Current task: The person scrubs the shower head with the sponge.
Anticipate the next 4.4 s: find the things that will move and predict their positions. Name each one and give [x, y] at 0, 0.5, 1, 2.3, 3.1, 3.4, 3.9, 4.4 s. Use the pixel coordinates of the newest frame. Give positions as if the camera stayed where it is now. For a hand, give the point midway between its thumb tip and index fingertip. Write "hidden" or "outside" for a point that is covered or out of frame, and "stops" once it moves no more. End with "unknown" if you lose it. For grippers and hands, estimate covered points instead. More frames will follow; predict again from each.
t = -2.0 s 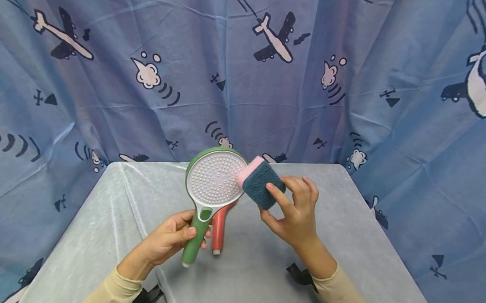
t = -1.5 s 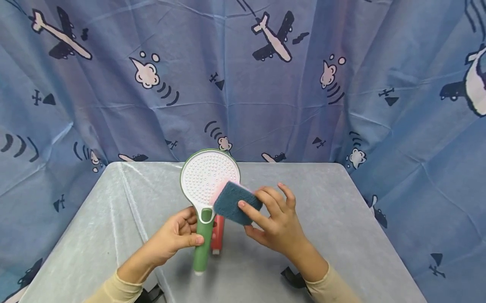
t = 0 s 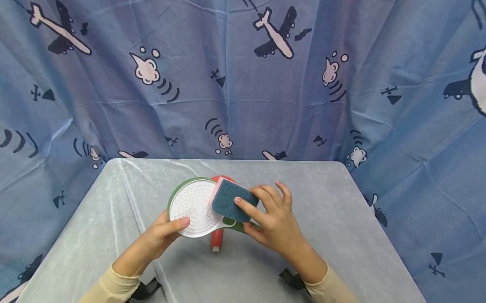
green shower head: [209, 214] [210, 215] [208, 193] [215, 191] [214, 189] [210, 191] [212, 186] [203, 192]
pink and teal sponge: [235, 200] [233, 200] [245, 190] [263, 175] [271, 172] [233, 202] [265, 177] [250, 185]
right hand: [250, 209] [247, 211] [255, 201] [268, 188] [275, 184] [248, 207] [269, 188] [259, 195]

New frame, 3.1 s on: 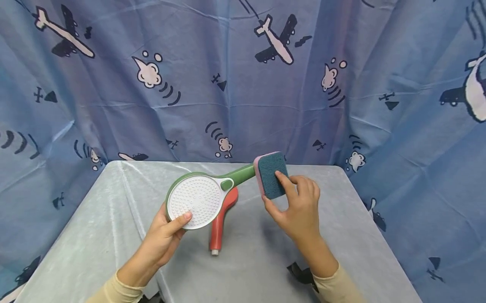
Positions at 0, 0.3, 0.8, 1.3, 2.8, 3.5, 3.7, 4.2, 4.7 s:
green shower head: [214, 191] [210, 194] [212, 188] [204, 194] [202, 194] [201, 180] [199, 182] [199, 180] [202, 183]
pink and teal sponge: [271, 175] [234, 204] [265, 180] [250, 188] [272, 174] stops
left hand: [198, 202] [199, 202] [194, 208] [193, 207] [179, 209] [177, 190] [165, 188] [169, 183] [182, 189]
right hand: [275, 187] [248, 210] [269, 191] [259, 198] [281, 181] [289, 180] [288, 181] [286, 183] [283, 181]

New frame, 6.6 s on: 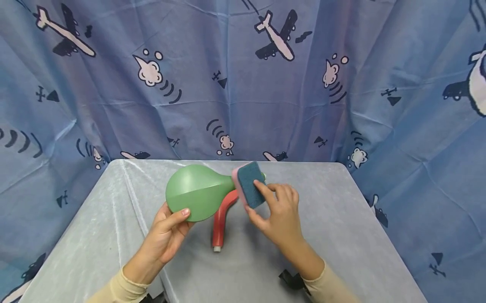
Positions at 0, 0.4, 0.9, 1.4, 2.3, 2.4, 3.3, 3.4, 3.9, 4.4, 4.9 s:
green shower head: [209, 189] [206, 187] [208, 187] [212, 192] [201, 194] [193, 190] [191, 190] [186, 186] [187, 182] [178, 180] [178, 191]
pink and teal sponge: [250, 184] [260, 180] [255, 184] [244, 192] [246, 202] [250, 198] [243, 202] [244, 200] [245, 203] [235, 215] [235, 206]
left hand: [196, 199] [195, 198] [194, 200] [196, 209] [179, 195] [172, 192] [166, 186] [159, 183] [162, 175] [166, 177] [169, 179]
right hand: [259, 195] [266, 189] [261, 194] [254, 199] [256, 202] [257, 202] [253, 205] [256, 203] [260, 202] [250, 212] [246, 209]

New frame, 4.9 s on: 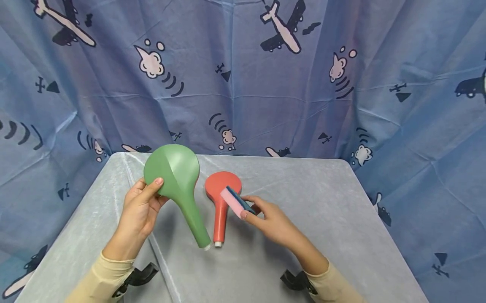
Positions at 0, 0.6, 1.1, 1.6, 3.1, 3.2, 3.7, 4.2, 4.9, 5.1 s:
green shower head: hidden [183, 191] [171, 194] [174, 197] [169, 198] stops
pink and teal sponge: [238, 203] [249, 188] [253, 186] [254, 185] stops
left hand: [171, 175] [176, 176] [174, 179] [177, 181] [176, 183] [180, 180] [217, 194] [231, 209] [227, 211] [225, 210]
right hand: [248, 206] [262, 193] [265, 192] stops

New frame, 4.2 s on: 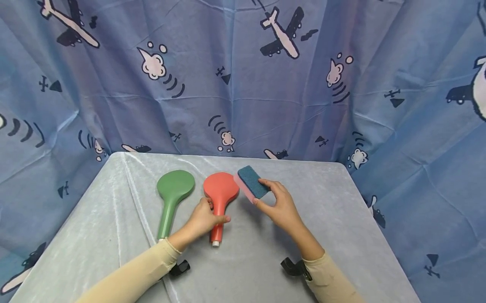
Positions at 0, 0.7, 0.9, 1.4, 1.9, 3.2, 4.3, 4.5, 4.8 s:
red shower head: [220, 200] [220, 200] [220, 200] [220, 191] [217, 187] [216, 187] [218, 190] [212, 191] [223, 195]
pink and teal sponge: [251, 183] [252, 183] [253, 183] [256, 180] [257, 176] [244, 186] [259, 178] [235, 199] [263, 175]
left hand: [229, 209] [225, 211] [223, 210] [220, 203] [215, 202] [212, 203] [214, 205] [215, 206] [218, 208]
right hand: [264, 189] [265, 189] [265, 189] [268, 186] [270, 184] [258, 197] [267, 190] [256, 202] [269, 188]

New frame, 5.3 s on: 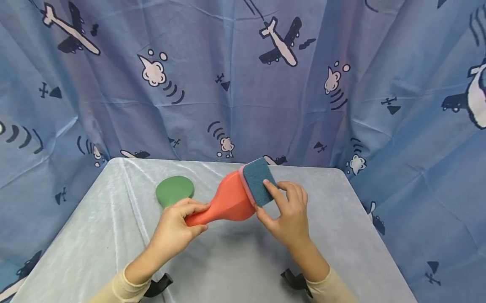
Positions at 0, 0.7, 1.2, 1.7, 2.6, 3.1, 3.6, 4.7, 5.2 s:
red shower head: [223, 204] [213, 213] [221, 200] [219, 195] [213, 190] [211, 190] [209, 196] [217, 199] [220, 195]
pink and teal sponge: [258, 183] [233, 202] [252, 186] [264, 178] [234, 202] [233, 207] [233, 204] [245, 196] [254, 189]
left hand: [216, 217] [217, 217] [216, 214] [213, 211] [212, 204] [212, 204] [215, 208] [218, 212] [215, 213]
right hand: [266, 197] [254, 209] [263, 199] [272, 193] [254, 210] [253, 214] [251, 215] [258, 210] [265, 205]

